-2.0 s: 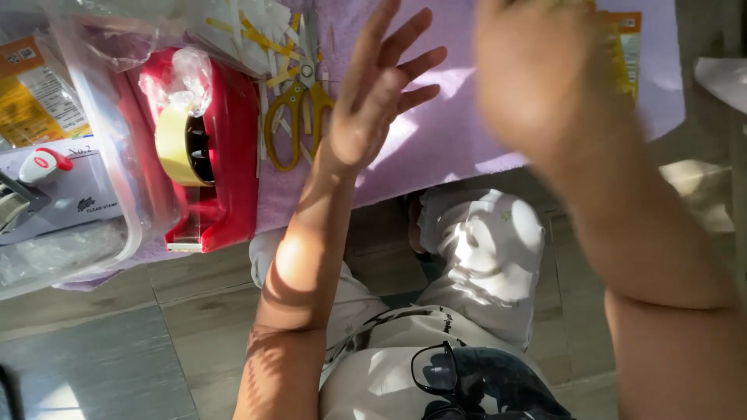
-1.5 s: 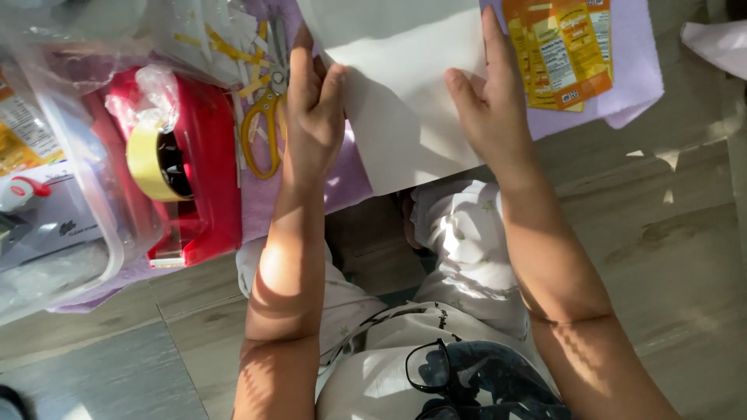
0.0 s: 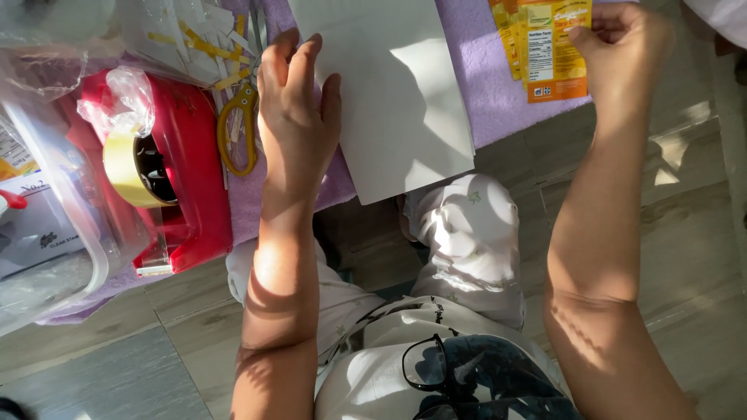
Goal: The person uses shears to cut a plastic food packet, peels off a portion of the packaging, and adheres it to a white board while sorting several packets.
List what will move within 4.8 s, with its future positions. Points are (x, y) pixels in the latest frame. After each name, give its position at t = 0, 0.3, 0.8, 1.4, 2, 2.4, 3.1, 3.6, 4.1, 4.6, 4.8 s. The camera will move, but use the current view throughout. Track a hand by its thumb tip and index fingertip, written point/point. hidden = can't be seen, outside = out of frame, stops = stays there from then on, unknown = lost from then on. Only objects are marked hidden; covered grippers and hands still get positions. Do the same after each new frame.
yellow and orange food packet label: (557, 44) (557, 44) (334, 21) (255, 3) (312, 26) (300, 12) (283, 7) (229, 69) (269, 82) (275, 68) (288, 56)
yellow-handled scissors: (254, 86) (254, 86) (254, 86) (254, 86) (254, 86) (254, 86) (254, 86) (254, 86) (254, 86) (255, 92) (262, 103)
left hand: (326, 79)/(316, 41) (318, 77)/(309, 44) (309, 60)/(337, 40) (281, 47)/(300, 54) (314, 63)/(326, 67) (267, 39)/(296, 47) (288, 61)/(310, 54) (255, 47)/(265, 51) (240, 80)/(238, 60) (265, 131)/(244, 108) (275, 145)/(256, 118)
right hand: (568, 32)/(579, 17) (580, 26)/(584, 12) outside outside outside (386, 20)/outside outside (356, 112)/(340, 80) (318, 105)/(313, 81) (323, 49)/(324, 15) (330, 34)/(334, 6)

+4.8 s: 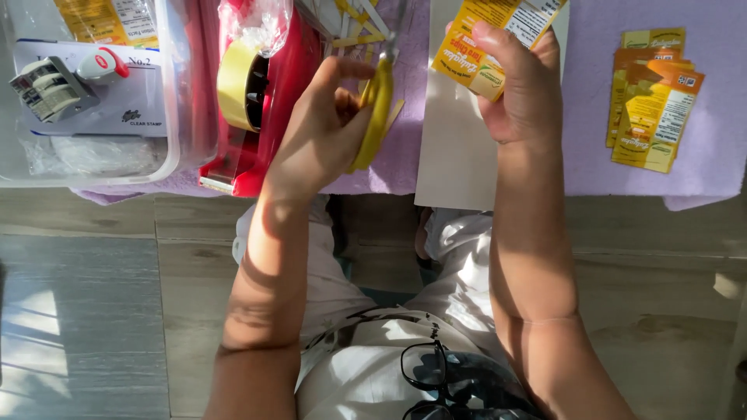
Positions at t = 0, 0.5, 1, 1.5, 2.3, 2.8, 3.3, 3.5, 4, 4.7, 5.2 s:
yellow and orange food packet label: (502, 33) (510, 21) (536, 5) (520, 7) (522, 5) (523, 5) (522, 0) (520, 1) outside (501, 2) (501, 2)
yellow-handled scissors: (383, 70) (398, 61) (418, 87) (411, 84) (411, 83) (411, 83) (409, 80) (409, 80) (411, 82) (409, 78) (410, 76)
left hand: (377, 114)/(370, 82) (415, 104)/(402, 62) (401, 136)/(407, 67) (400, 133)/(395, 62) (398, 135)/(400, 62) (401, 134)/(397, 61) (404, 128)/(401, 66) (403, 129)/(398, 65) (394, 137)/(400, 69) stops
right hand: (478, 32)/(494, 8) (465, 39)/outside (491, 25)/outside (480, 36)/outside (478, 25)/outside (476, 27)/outside (475, 22)/outside (472, 15)/outside (473, 13)/outside (448, 27)/outside (447, 25)/outside

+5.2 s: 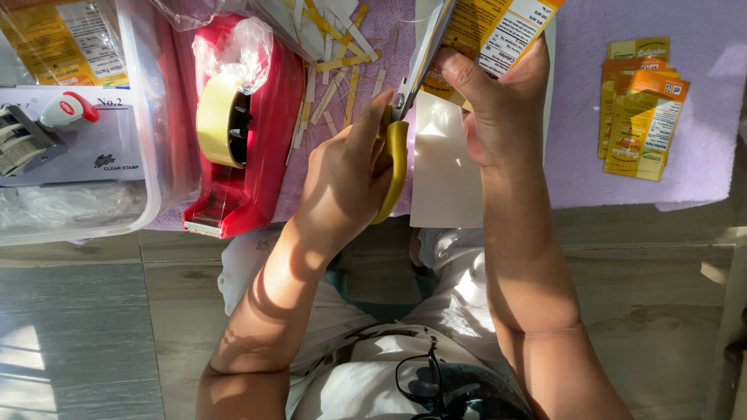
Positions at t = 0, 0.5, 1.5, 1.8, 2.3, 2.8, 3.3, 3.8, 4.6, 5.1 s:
yellow and orange food packet label: (490, 33) (490, 33) (474, 38) (473, 39) (458, 49) (457, 48) (450, 52) (428, 98) (467, 64) (510, 37)
yellow-handled scissors: (399, 107) (400, 108) (393, 102) (393, 103) (389, 100) (388, 99) (384, 97) (349, 59) (360, 50) (366, 69)
left hand: (384, 163)/(388, 95) (387, 163)/(388, 98) (381, 158)/(380, 92) (382, 156)/(384, 96) (383, 150)/(379, 87) (390, 144)/(376, 89) (392, 141)/(380, 84) (386, 106)/(360, 51) (400, 103)/(376, 45) (402, 118)/(372, 47)
right hand: (435, 56)/(467, 9) (435, 54)/(466, 7) (419, 72)/(447, 27) (420, 74)/(450, 30) (403, 84)/(437, 44) (405, 84)/(432, 44) (397, 87)/(430, 46) (418, 137)/(425, 80) (501, 93)/(510, 48) (444, 57)/(452, 49)

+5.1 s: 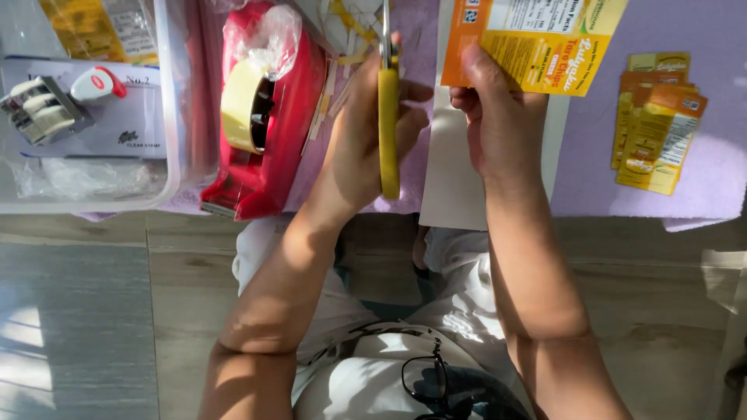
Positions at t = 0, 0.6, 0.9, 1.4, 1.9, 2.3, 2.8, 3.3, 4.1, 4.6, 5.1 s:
yellow and orange food packet label: (531, 37) (541, 23) (542, 25) (543, 25) (543, 23) (543, 21) (538, 23) (517, 31) (518, 31) (498, 38) (500, 37)
yellow-handled scissors: (388, 61) (421, 104) (421, 103) (419, 102) (418, 102) (418, 103) (417, 103) (408, 96) (407, 94) (400, 90) (402, 89)
left hand: (420, 111)/(395, 39) (420, 146)/(403, 78) (423, 149)/(402, 78) (421, 148)/(403, 77) (424, 151)/(406, 81) (410, 152)/(407, 84) (421, 153)/(407, 89) (415, 144)/(397, 79) (413, 142)/(400, 80) stops
right hand: (464, 53)/(473, 47) (482, 23)/(470, 44) (481, 25)/(471, 43) (481, 26)/(470, 38) (480, 28)/(476, 33) (478, 26)/(478, 19) (473, 28)/(479, 16) (449, 41)/(454, 27) (449, 39)/(450, 21) (431, 57)/(436, 31) (434, 55)/(439, 28)

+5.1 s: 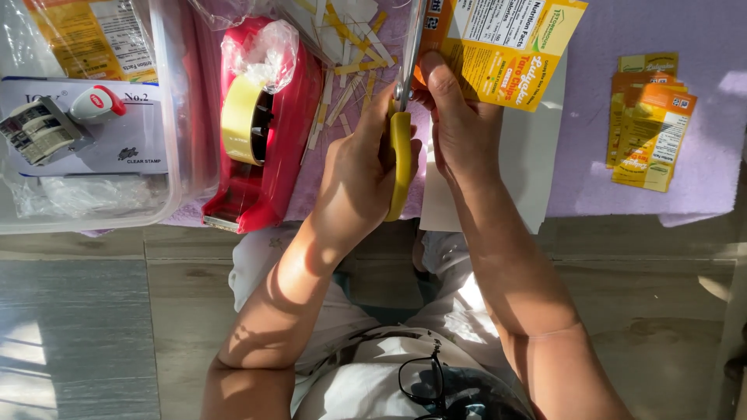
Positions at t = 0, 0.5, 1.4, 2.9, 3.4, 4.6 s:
yellow and orange food packet label: (496, 47) (451, 63) (529, 24) (520, 23) (515, 26) (505, 26)
yellow-handled scissors: (402, 99) (355, 69) (426, 112) (419, 112) (418, 112) (412, 110)
left hand: (415, 146)/(399, 85) (394, 117)/(354, 60) (427, 161)/(414, 90) (407, 162)/(404, 92) (407, 162)/(404, 91) (411, 156)/(402, 89)
right hand: (432, 66)/(435, 38) (429, 116)/(424, 98) (487, 46)/(478, 37) (471, 50)/(473, 34) (468, 47)/(473, 33) (462, 54)/(457, 49)

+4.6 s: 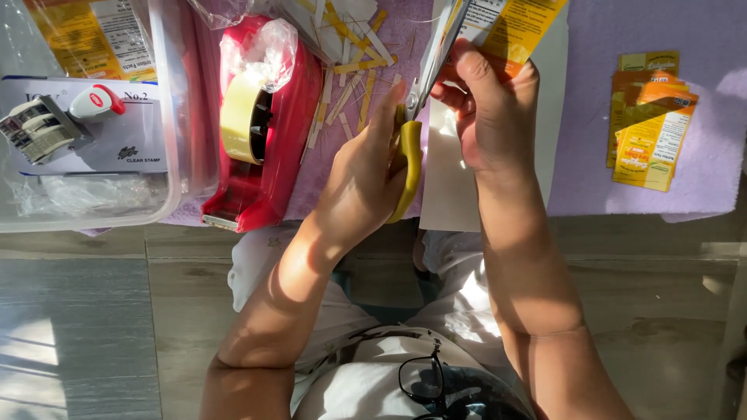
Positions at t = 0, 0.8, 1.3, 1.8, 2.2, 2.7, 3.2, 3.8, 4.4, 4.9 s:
yellow and orange food packet label: (505, 23) (493, 23) (492, 22) (476, 26) (471, 25) (477, 22) (466, 24) (464, 21) (460, 24) (448, 30)
yellow-handled scissors: (412, 108) (410, 105) (409, 104) (404, 99) (402, 97) (402, 97) (399, 94) (401, 93) (398, 92) (391, 89)
left hand: (411, 154)/(402, 87) (403, 155)/(402, 87) (405, 154)/(404, 88) (407, 148)/(397, 79) (405, 149)/(397, 82) (402, 148)/(388, 79) (398, 148)/(388, 75) (403, 147)/(395, 77) (411, 144)/(395, 74) (401, 141)/(390, 71)
right hand: (462, 52)/(457, 47) (446, 58)/(445, 50) (442, 57)/(444, 50) (434, 67)/(432, 50) (430, 70)/(427, 53) (434, 69)/(434, 54) (422, 74)/(423, 63) (424, 77)/(421, 66) (419, 79)/(417, 69) (409, 83)/(410, 79)

